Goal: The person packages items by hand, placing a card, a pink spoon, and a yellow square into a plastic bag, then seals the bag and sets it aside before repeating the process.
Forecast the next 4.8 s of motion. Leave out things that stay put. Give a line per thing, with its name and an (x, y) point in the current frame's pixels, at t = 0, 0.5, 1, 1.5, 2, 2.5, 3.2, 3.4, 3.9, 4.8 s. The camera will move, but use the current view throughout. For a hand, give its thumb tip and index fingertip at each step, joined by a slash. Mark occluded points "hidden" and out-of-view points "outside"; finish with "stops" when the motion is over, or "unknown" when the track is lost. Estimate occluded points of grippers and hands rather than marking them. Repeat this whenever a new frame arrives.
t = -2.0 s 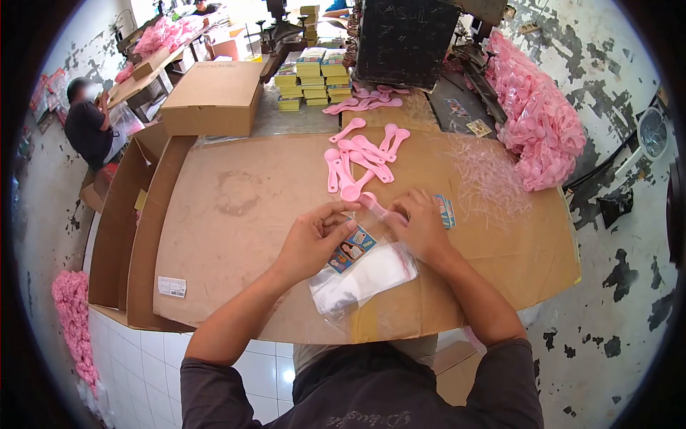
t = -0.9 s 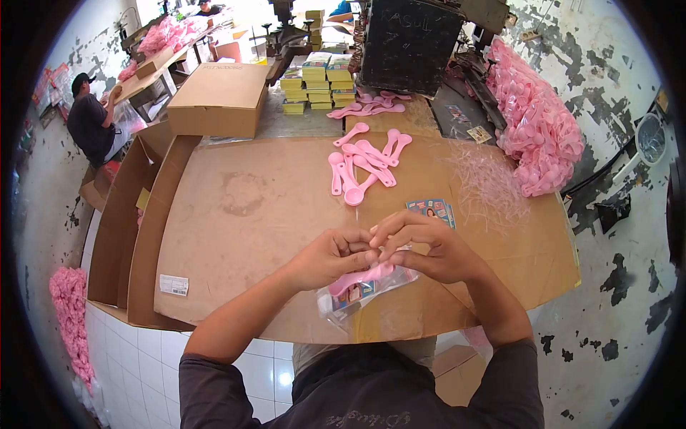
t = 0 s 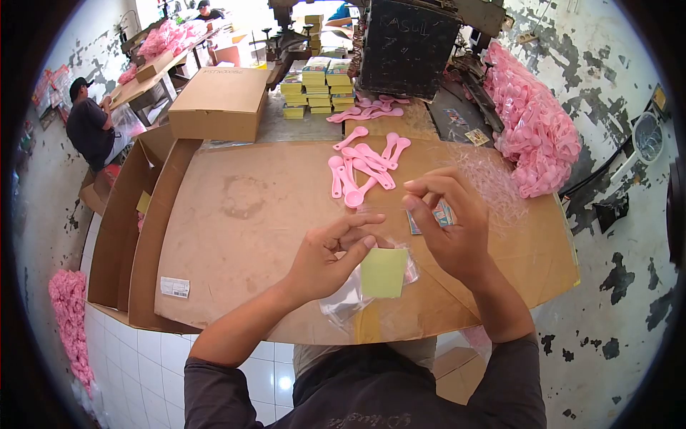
blue picture card with yellow back: (384, 272) (375, 277) (374, 258) (379, 257) (380, 252) (382, 253) (375, 233) (301, 173) hidden hidden
pink plastic spoon: hidden hidden hidden hidden (376, 280) (378, 281) (378, 267) (319, 207) hidden hidden
clear plastic bag: (383, 268) (375, 273) (374, 246) (379, 250) (380, 252) (382, 254) (373, 234) (301, 173) hidden hidden
left hand: (372, 243)/(380, 216) (374, 258)/(375, 219) (360, 233)/(362, 202) (365, 229)/(366, 204) (364, 231)/(369, 223) (360, 229)/(368, 221) (351, 224)/(355, 210) (277, 180)/(281, 172) (368, 251)/(364, 229) (354, 231)/(355, 223)
right hand: (408, 206)/(410, 193) (389, 226)/(384, 212) (499, 177)/(496, 166) (402, 235)/(393, 213) (398, 226)/(390, 223) (405, 228)/(394, 225) (401, 225)/(391, 209) (427, 202)/(425, 186) (434, 216)/(434, 203) (444, 201)/(444, 192)

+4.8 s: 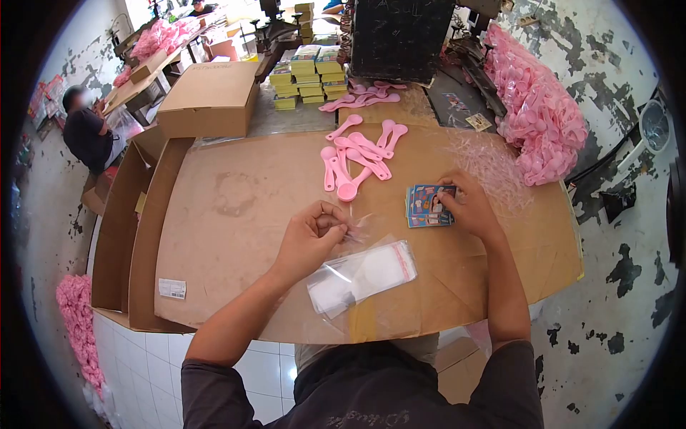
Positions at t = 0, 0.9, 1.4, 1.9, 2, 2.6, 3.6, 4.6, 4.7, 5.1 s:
blue picture card with yellow back: (431, 203) (377, 229) (353, 254) (350, 246) (353, 249) (356, 263) (360, 257) (353, 248) (350, 245) (361, 254)
clear plastic bag: (345, 249) (354, 262) (354, 253) (349, 249) (352, 252) (354, 266) (363, 243) (357, 238) (355, 236) (361, 245)
pink plastic spoon: (370, 146) (370, 146) (368, 146) (397, 200) (391, 210) (350, 260) hidden hidden hidden (363, 284)
left hand: (345, 228)/(346, 219) (361, 238)/(360, 207) (353, 232)/(357, 215) (352, 227)/(355, 213) (355, 229)/(358, 214) (357, 233)/(365, 226) (353, 238)/(364, 219) (346, 231)/(346, 199) (339, 223)/(343, 193) (343, 220)/(343, 193)
right hand: (443, 192)/(444, 182) (395, 220)/(389, 212) (388, 151)/(388, 145) (425, 175)/(415, 173) (419, 183)/(410, 179) (386, 232)/(370, 232) (375, 224)/(369, 216) (441, 166)/(440, 163) (478, 162)/(476, 152) (449, 185)/(447, 163)

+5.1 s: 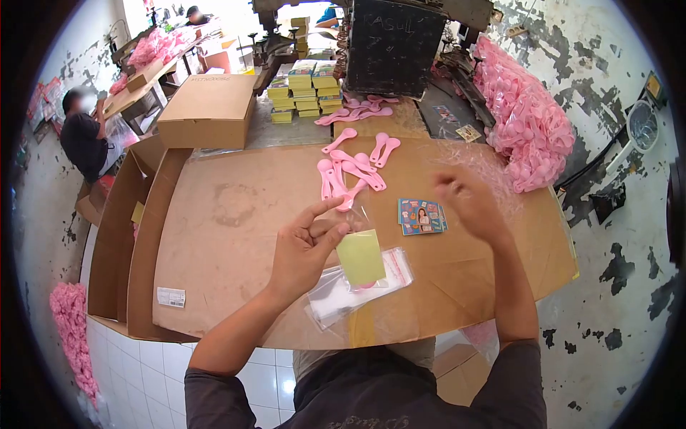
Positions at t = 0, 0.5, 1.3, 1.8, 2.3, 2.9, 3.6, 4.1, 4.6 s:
blue picture card with yellow back: (361, 257) (366, 248) (370, 254) (366, 246) (316, 193) hidden hidden hidden hidden
clear plastic bag: (360, 251) (366, 248) (369, 255) (366, 248) (317, 197) hidden hidden hidden hidden
pink plastic spoon: (364, 285) (366, 284) (369, 282) (366, 278) (330, 231) hidden hidden hidden hidden
blue picture card with yellow back: (422, 217) (422, 217) (422, 217) (422, 217) (422, 217) (422, 217) (398, 260) (392, 233) (377, 246)
clear plastic bag: hidden hidden hidden hidden hidden hidden (352, 275) (348, 245) (355, 267)
left hand: (343, 227)/(343, 202) (347, 231)/(352, 216) (339, 230)/(352, 227) (341, 231)/(350, 220) (298, 205)/(300, 198) (349, 246)/(344, 227) (359, 258)/(354, 250) (342, 232)/(341, 221) (361, 255)/(360, 226)
right hand: (441, 193)/(438, 173) (379, 234)/(371, 224) (392, 228)/(381, 225) (382, 228)/(372, 210) (408, 202)/(406, 185) (426, 213)/(425, 201) (405, 249)/(403, 245) (395, 228)/(391, 220) (378, 238)/(374, 224)

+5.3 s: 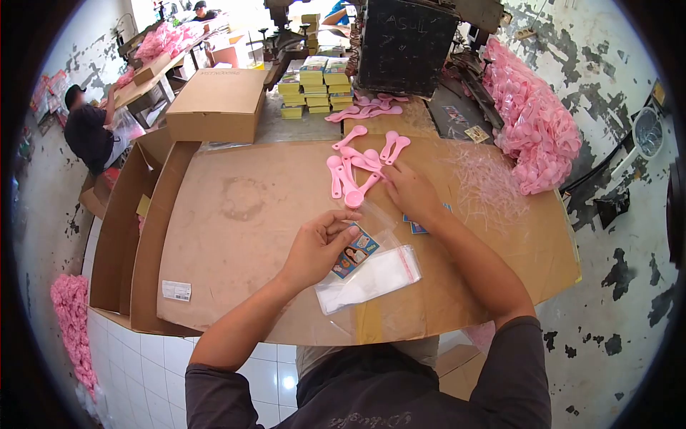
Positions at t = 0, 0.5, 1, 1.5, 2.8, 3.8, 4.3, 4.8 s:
blue picture card with yellow back: (353, 251) (354, 248) (357, 268) hidden (373, 269) (382, 254) stops
clear plastic bag: (355, 249) (354, 249) (360, 265) (376, 242) (374, 260) (381, 252) (380, 252) (379, 258)
pink plastic spoon: (366, 164) (395, 208) (364, 266) (386, 242) hidden hidden hidden hidden
left hand: (356, 232)/(359, 217) (357, 230)/(361, 216) (364, 238)/(373, 228) (365, 254)/(373, 216) (359, 238)/(364, 213) (361, 233)/(366, 223) (358, 233)/(365, 223) (354, 235)/(364, 227)
right hand: (385, 181)/(386, 170) (423, 192)/(415, 188) (395, 225)/(384, 211) (401, 225)/(399, 219) (496, 170)/(492, 165) (392, 230)/(383, 223) (397, 225)/(389, 221) (398, 229)/(390, 226)

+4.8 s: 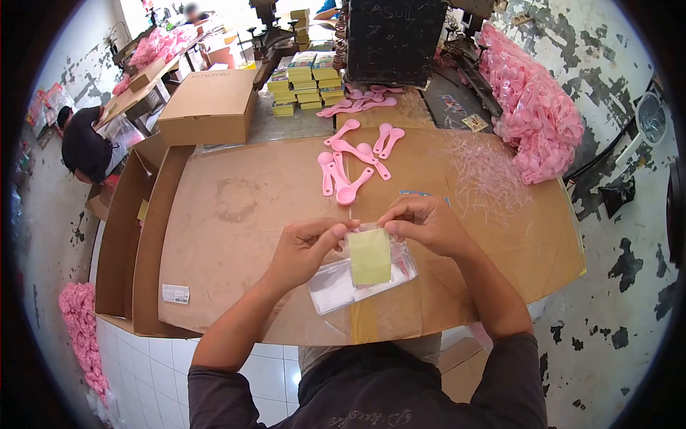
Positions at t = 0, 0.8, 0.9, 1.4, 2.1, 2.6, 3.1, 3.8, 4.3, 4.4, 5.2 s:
blue picture card with yellow back: (370, 257) (327, 207) (253, 161) hidden hidden hidden hidden hidden hidden hidden hidden
clear plastic bag: (369, 257) (325, 207) (253, 161) hidden hidden hidden hidden hidden hidden hidden hidden
blue picture card with yellow back: (419, 210) (419, 210) (419, 210) (422, 208) (393, 212) (375, 236) (344, 254) (342, 251) (337, 263) (335, 268) (336, 276)
pink plastic spoon: (375, 161) (375, 161) (375, 161) (375, 161) (375, 161) (375, 161) (375, 161) (394, 207) (352, 266) (351, 269) hidden
left hand: (343, 234)/(353, 225) (302, 204)/(309, 198) (228, 174)/(239, 168) (352, 246)/(348, 230) (354, 237)/(348, 207) (360, 249)/(358, 219) (353, 238)/(356, 218) (350, 233)/(353, 219) (352, 237)/(361, 226) (353, 238)/(361, 226) (349, 241)/(359, 220)
right hand: (388, 227)/(380, 224) (406, 204)/(403, 188) (426, 203)/(426, 183) (432, 200)/(432, 189) (407, 208)/(401, 195) (386, 224)/(383, 210) (385, 178)/(384, 165) (418, 185)/(411, 178) (389, 212)/(378, 206) (383, 217)/(374, 210) (373, 220)/(370, 208)

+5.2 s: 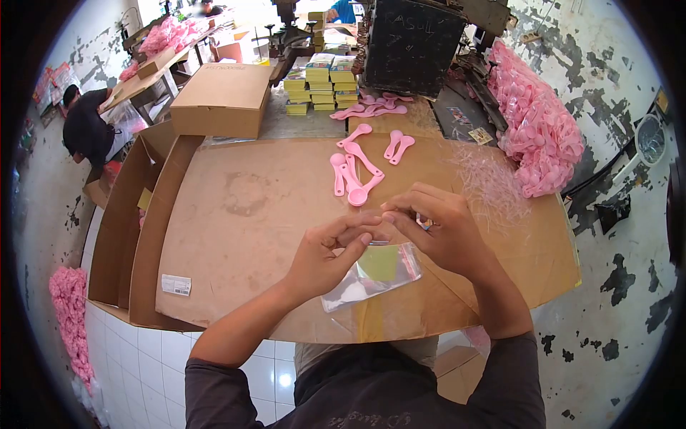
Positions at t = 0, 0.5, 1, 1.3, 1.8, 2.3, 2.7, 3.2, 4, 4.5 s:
blue picture card with yellow back: (378, 263) (371, 272) (366, 252) (370, 250) (378, 245) (381, 250) (381, 250) (373, 227) hidden hidden
clear plastic bag: (376, 254) (372, 267) (366, 242) (370, 243) (379, 245) (381, 251) (381, 252) (372, 229) hidden hidden
left hand: (366, 239)/(376, 219) (368, 246)/(369, 216) (356, 225)/(361, 202) (357, 221)/(356, 197) (365, 227)/(369, 212) (357, 233)/(366, 221) (360, 231)/(366, 221) (358, 234)/(359, 221) (374, 259)/(372, 243) (374, 254)/(370, 245)
right hand: (395, 219)/(392, 207) (379, 230)/(378, 217) (494, 168)/(488, 161) (490, 173)/(487, 154) (391, 228)/(383, 217) (401, 225)/(392, 222) (401, 229)/(392, 222) (398, 224)/(386, 208) (441, 212)/(439, 201) (434, 222)/(430, 215)

